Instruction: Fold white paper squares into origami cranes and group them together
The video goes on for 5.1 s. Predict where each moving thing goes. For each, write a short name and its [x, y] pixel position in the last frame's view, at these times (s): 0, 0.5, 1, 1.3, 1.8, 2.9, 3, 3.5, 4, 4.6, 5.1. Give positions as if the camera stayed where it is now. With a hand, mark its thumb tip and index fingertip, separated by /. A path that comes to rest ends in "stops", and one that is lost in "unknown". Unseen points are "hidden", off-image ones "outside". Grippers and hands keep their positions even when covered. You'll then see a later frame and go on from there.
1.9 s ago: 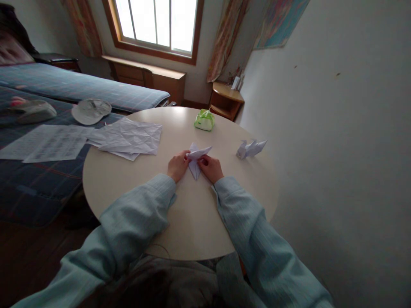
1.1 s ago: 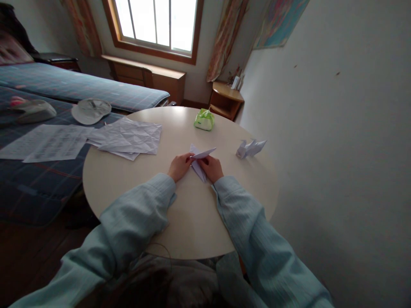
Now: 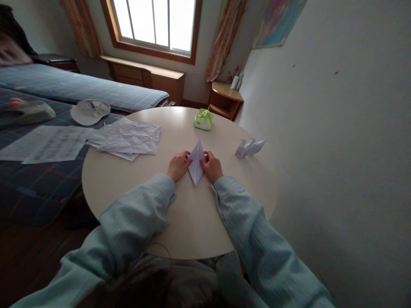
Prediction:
partly folded white origami paper: [196, 163] [196, 162] [196, 164] [196, 165] [194, 167] [194, 172] [194, 173] [194, 175] [194, 176] [193, 176] [197, 165]
right hand: [201, 160]/[201, 154] [204, 159]/[202, 154] [204, 160]/[202, 154] [203, 160]/[202, 153] [198, 162]/[197, 154] [192, 165]/[196, 168] [191, 166]/[196, 169] [190, 171]/[195, 173] [190, 171]/[194, 172] [190, 170]/[193, 171] [201, 160]/[201, 156]

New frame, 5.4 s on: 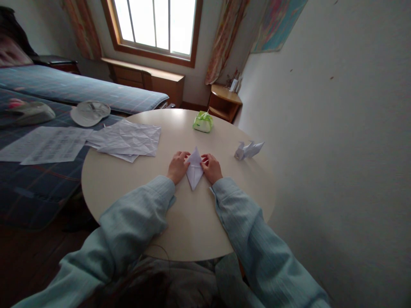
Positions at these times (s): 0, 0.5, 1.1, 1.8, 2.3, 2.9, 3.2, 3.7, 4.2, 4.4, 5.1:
left hand: [187, 162]/[191, 155] [193, 164]/[195, 163] [192, 165]/[196, 158] [194, 166]/[198, 162] [200, 173]/[198, 163] [199, 170]/[199, 164] [195, 166]/[199, 164] [191, 166]/[198, 166] [192, 164]/[196, 165] [193, 164]/[195, 165] [191, 163]/[194, 163]

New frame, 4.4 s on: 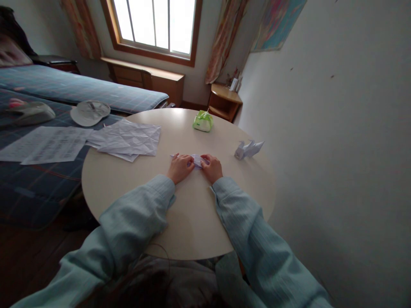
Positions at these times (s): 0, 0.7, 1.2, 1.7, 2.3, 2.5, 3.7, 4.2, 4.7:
left hand: [193, 163]/[195, 164] [191, 163]/[194, 162] [191, 163]/[193, 161] [191, 162]/[188, 159] [193, 163]/[193, 156] [194, 163]/[194, 157] [192, 162]/[194, 153] [191, 161]/[193, 156] [191, 161]/[192, 156]

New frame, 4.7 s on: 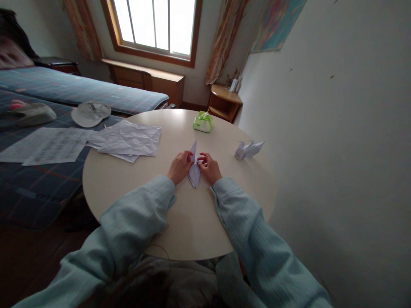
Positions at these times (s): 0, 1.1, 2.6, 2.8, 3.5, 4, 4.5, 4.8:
right hand: [198, 163]/[198, 155] [198, 163]/[198, 155] [195, 161]/[199, 160] [197, 162]/[201, 159] [198, 160]/[198, 158] [202, 158]/[205, 152] [203, 154]/[204, 156] [197, 153]/[198, 153]

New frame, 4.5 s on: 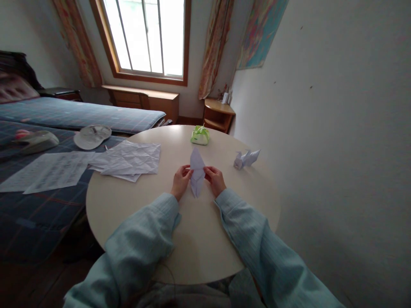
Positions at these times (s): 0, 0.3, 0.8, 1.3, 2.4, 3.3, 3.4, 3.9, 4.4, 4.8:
right hand: [203, 168]/[204, 169] [197, 167]/[198, 167] [194, 170]/[197, 169] [193, 171]/[202, 172] [194, 171]/[194, 172] [191, 172]/[194, 172] [191, 172]/[194, 172] [196, 172]/[195, 172] stops

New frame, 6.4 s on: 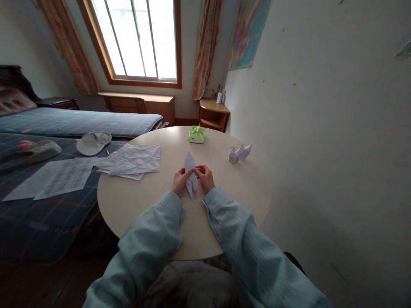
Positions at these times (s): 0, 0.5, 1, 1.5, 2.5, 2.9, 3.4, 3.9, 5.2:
partly folded white origami paper: [191, 174] [190, 173] [186, 172] [185, 172] [184, 170] [183, 170] [183, 168] [185, 168] [194, 171]
left hand: [194, 169]/[192, 169] [193, 167]/[190, 168] [188, 166]/[187, 167] [186, 165]/[184, 167] [185, 164]/[183, 167] [184, 163]/[183, 166] [184, 163]/[183, 165] [187, 164]/[186, 165] [193, 171]/[193, 169]
right hand: [195, 170]/[197, 168] [193, 170]/[197, 171] [189, 172]/[193, 177] [188, 173]/[193, 179] [187, 175]/[192, 181] [187, 176]/[190, 182] [184, 180]/[189, 179] [186, 179]/[192, 174] [197, 171]/[196, 171]

